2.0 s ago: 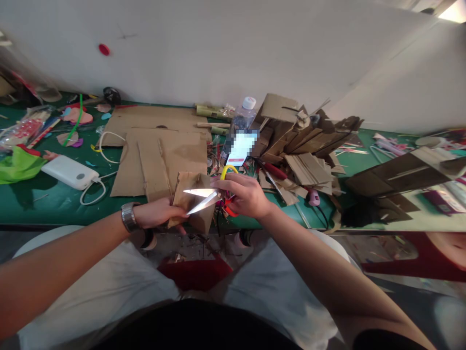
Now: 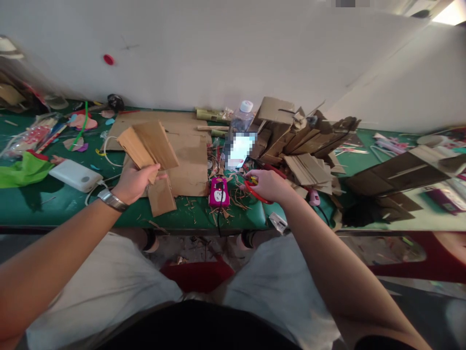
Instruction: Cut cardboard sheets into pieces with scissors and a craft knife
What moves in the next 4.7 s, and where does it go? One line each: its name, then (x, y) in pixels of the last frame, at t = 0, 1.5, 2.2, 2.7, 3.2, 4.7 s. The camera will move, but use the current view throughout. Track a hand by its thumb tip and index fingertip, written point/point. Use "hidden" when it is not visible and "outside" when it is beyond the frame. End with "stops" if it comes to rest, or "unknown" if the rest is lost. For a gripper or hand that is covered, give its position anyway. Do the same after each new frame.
red-handled scissors: (249, 182) (249, 185) (249, 186) (249, 187) (247, 189) (227, 200)
long cardboard strip: (159, 189) (159, 189) (159, 189) (159, 189) (159, 189) (169, 181)
small cardboard piece: (135, 149) (122, 150) (137, 149) (145, 149) stops
small rectangular cardboard piece: (159, 144) (148, 153) (159, 152) (170, 152) (184, 157) (184, 157)
left hand: (163, 165)/(157, 157) (143, 150)/(140, 148) unknown
right hand: (241, 187)/(245, 178) (241, 192)/(246, 181) (242, 191)/(246, 180) (243, 196)/(245, 183) (244, 198)/(242, 184) (221, 209)/(214, 207)

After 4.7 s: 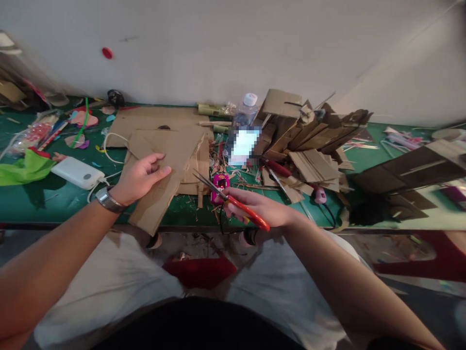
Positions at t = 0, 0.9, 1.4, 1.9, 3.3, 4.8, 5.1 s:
red-handled scissors: (229, 198) (219, 208) (226, 194) (227, 194) (214, 207) stops
long cardboard strip: (170, 179) (186, 187) (202, 162) (204, 160) (173, 173) (167, 169) (164, 167)
left hand: (172, 171)/(171, 160) (184, 188)/(186, 171) (167, 178)/(167, 163) (165, 164)/(167, 160) (195, 198)/(196, 192) stops
right hand: (224, 208)/(217, 205) (208, 214)/(212, 215) (214, 195)/(214, 198) (215, 196)/(216, 194) (209, 216)/(202, 195) (217, 216)/(208, 194) (217, 215)/(208, 192)

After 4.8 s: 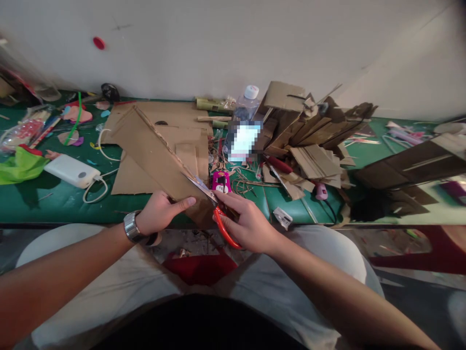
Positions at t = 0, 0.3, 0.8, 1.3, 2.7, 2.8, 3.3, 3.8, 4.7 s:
long cardboard strip: (165, 166) (162, 164) (165, 168) (166, 169) (180, 180) (182, 181) (187, 189) (190, 191) (188, 201)
left hand: (198, 198)/(199, 192) (197, 198)/(197, 192) (201, 202)/(202, 195) (201, 203)/(201, 196) (211, 219)/(211, 207) (211, 218)/(210, 207) (218, 227)/(217, 216) (206, 210)/(208, 215) (182, 180)/(189, 186)
right hand: (217, 215)/(208, 192) (217, 214)/(208, 190) (216, 215)/(208, 192) (217, 214)/(209, 194) (215, 214)/(209, 195) (218, 214)/(211, 192) (214, 211)/(210, 189) (218, 209)/(211, 189) (210, 217)/(199, 201)

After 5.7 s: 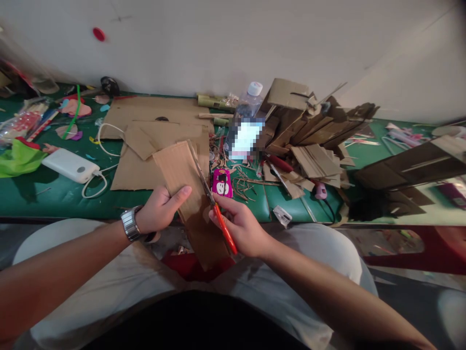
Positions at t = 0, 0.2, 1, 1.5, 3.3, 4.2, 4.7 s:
red-handled scissors: (216, 207) (215, 205) (216, 205) (219, 205) (224, 210) (218, 221) (221, 214)
long cardboard strip: (191, 202) (192, 202) (196, 209) (198, 210) hidden (152, 169) (150, 166)
left hand: (191, 188)/(194, 201) (191, 187)/(197, 197) (198, 194)/(200, 203) (198, 194)/(204, 199) unknown
right hand: (206, 213)/(206, 214) (204, 214)/(204, 214) (204, 210)/(207, 212) (202, 211)/(213, 216) (205, 217)/(220, 220) (199, 224)/(222, 229) (206, 223)/(212, 205)

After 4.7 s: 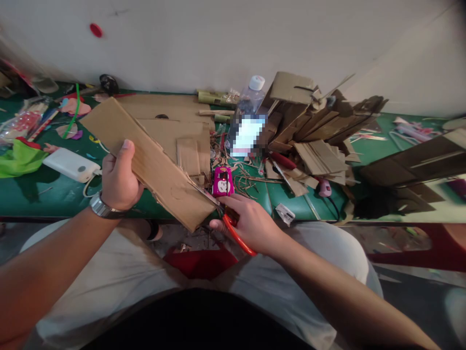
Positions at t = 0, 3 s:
right hand: (207, 222)/(214, 204) (206, 219)/(216, 216)

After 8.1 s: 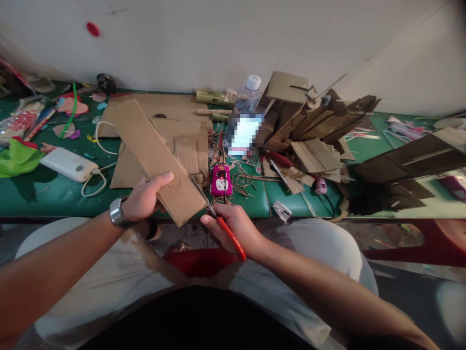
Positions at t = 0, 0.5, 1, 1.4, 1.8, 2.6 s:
red-handled scissors: (217, 217) (218, 217) (225, 205) (228, 202) (230, 201) (232, 232)
long cardboard strip: hidden (158, 162) (167, 166) (191, 196) (199, 197) (190, 258)
right hand: (196, 219)/(218, 228) (196, 218)/(217, 228) (208, 206)/(220, 219) (206, 207)/(213, 208) (208, 206)/(213, 207) (224, 252)/(231, 247)

